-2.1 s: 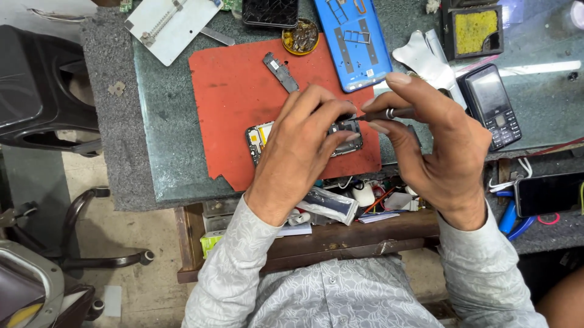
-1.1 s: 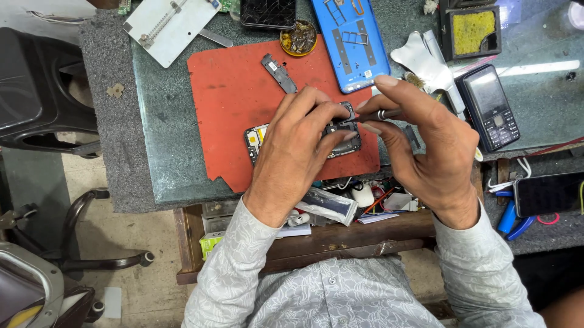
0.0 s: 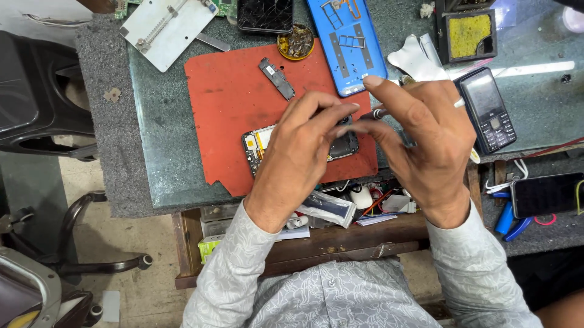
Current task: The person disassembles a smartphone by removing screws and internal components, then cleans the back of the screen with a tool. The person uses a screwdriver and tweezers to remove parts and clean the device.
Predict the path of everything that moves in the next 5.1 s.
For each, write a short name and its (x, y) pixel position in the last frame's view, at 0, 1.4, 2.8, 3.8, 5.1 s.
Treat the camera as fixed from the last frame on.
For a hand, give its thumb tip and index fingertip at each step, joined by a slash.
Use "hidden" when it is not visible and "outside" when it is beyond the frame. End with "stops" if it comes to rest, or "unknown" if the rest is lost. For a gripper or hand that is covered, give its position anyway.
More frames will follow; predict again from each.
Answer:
silver precision screwdriver with red cap: (381, 113) (397, 114) (388, 95) (362, 97) (364, 96)
left hand: (333, 129)/(354, 105) (355, 146)/(345, 103) (299, 116)/(325, 85) (353, 109)/(349, 86) (349, 107)/(351, 82)
right hand: (362, 119)/(378, 75) (376, 120)/(395, 72) (364, 99)/(386, 59) (371, 87)/(363, 54) (353, 106)/(352, 63)

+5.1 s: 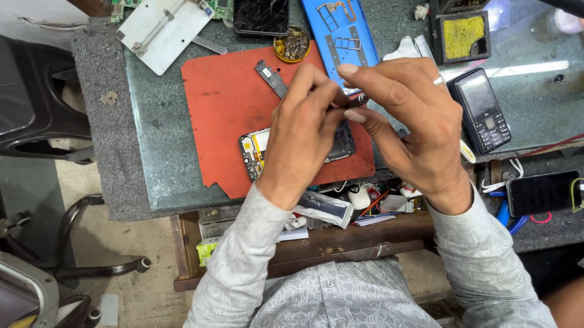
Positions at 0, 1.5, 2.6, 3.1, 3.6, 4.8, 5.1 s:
silver precision screwdriver with red cap: (361, 98) (435, 84) (393, 144) (376, 149) hidden (408, 142) (446, 124)
left hand: (347, 110)/(348, 85) (351, 80)/(355, 62) (325, 152)/(330, 136) (345, 158)/(362, 140) (354, 157)/(354, 138) (361, 146)/(357, 138) (354, 76)/(359, 64)
right hand: (351, 109)/(349, 67) (403, 83)/(463, 49) (377, 146)/(400, 116) (379, 162)/(374, 131) (367, 162)/(365, 134) (395, 140)/(431, 114) (421, 118)/(481, 100)

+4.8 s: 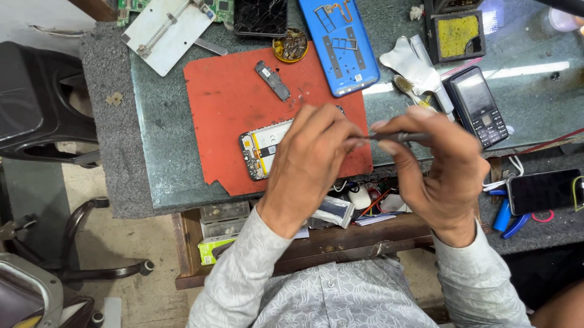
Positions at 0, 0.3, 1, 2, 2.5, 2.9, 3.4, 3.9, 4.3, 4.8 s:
silver precision screwdriver with red cap: (403, 137) (440, 118) (385, 131) (361, 133) (362, 136) (363, 134) (392, 131) (383, 130) (395, 131) (424, 130)
left hand: (359, 142)/(354, 134) (350, 73)/(355, 62) (327, 156)/(335, 132) (342, 140)/(341, 131) (345, 145)/(346, 121) (344, 143)/(352, 119) (352, 147)/(350, 122) (348, 159)/(346, 124) (352, 137)/(344, 130) (325, 104)/(343, 82)
right hand: (391, 136)/(425, 108) (416, 113)/(474, 93) (368, 132)/(390, 101) (359, 146)/(347, 104) (361, 140)/(351, 108) (358, 140)/(348, 108) (383, 134)/(393, 102) (377, 135)/(374, 101) (387, 135)/(401, 104) (402, 132)/(446, 100)

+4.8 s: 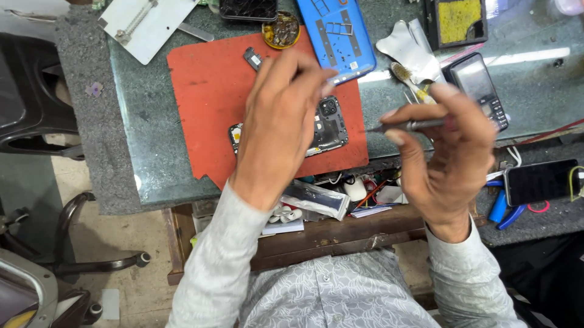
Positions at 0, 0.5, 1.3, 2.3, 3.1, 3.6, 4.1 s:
silver precision screwdriver with red cap: (418, 125) (385, 139) (368, 142) (349, 149) (432, 120) (370, 142) (348, 145)
left hand: (314, 98)/(333, 75) (327, 162)/(337, 132) (331, 162)/(335, 133) (334, 151)/(338, 132) (343, 89)/(342, 84) (293, 135)/(311, 118) (290, 159)/(315, 134)
right hand: (395, 127)/(441, 93) (368, 139)/(390, 110) (356, 143)/(355, 114) (346, 150)/(338, 123) (405, 119)/(465, 93) (354, 147)/(378, 115) (339, 146)/(344, 121)

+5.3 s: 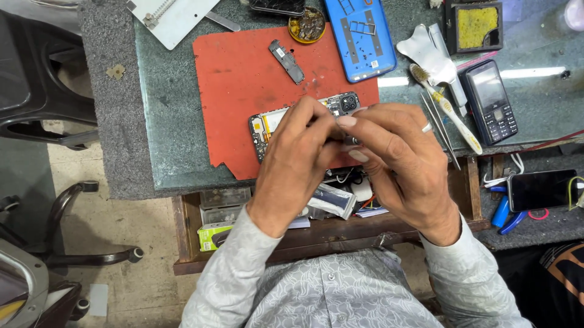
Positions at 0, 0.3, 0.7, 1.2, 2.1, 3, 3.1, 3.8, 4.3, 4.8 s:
silver precision screwdriver with red cap: (354, 140) (357, 139) (387, 131) (479, 104) (430, 104) (377, 51) (375, 47) (364, 43) (428, 71) (375, 143)
black motherboard cover with camera lens: (343, 109) (343, 109) (343, 109) (343, 109) (343, 109) (343, 109) (343, 109) (353, 118) (336, 124) (335, 131)
left hand: (334, 145)/(340, 123) (336, 146)/(339, 123) (352, 158)/(347, 122) (377, 64)/(378, 54) (340, 155)/(322, 105) (347, 148)/(331, 90) (347, 148)/(333, 90) (348, 146)/(339, 92) (343, 153)/(328, 105) (332, 154)/(327, 108)
right hand: (352, 144)/(349, 117) (355, 147)/(357, 120) (376, 137)/(394, 102) (440, 105)/(516, 92) (410, 108)/(465, 85) (366, 56)/outside (367, 56)/outside (350, 51)/outside (417, 74)/(444, 15) (354, 151)/(362, 142)

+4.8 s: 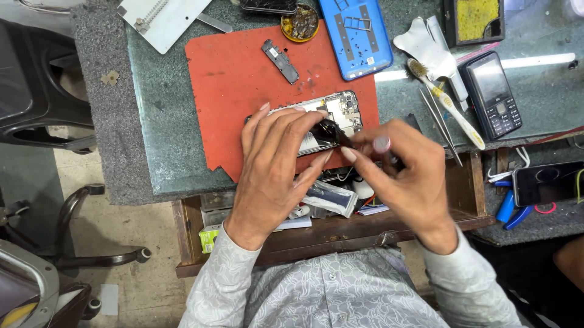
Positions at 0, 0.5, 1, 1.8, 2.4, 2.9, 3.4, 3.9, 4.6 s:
silver precision screwdriver with red cap: (370, 146) (351, 196) (351, 187) (399, 143) (406, 83) (393, 53) stops
opened smartphone with exposed battery: (304, 128) (303, 128) (303, 128) (303, 128) (305, 134) (294, 96) (298, 105) (301, 107) (288, 99)
black motherboard cover with camera lens: (329, 133) (313, 168) (233, 163) (212, 71) stops
left hand: (328, 156)/(320, 110) (304, 181)/(320, 135) (231, 164)/(218, 159) (295, 145)/(266, 93) (311, 153)/(288, 114) (250, 115)/(287, 84) (257, 120)/(293, 93) (262, 119)/(299, 91) (247, 103)/(298, 82)
right hand: (350, 152)/(358, 143) (338, 173)/(337, 158) (332, 161)/(336, 140) (382, 138)/(388, 118) (411, 100)/(414, 57) (347, 125)/(360, 120) (308, 97)/(313, 78) (312, 102)/(323, 89) (332, 149)/(329, 138)

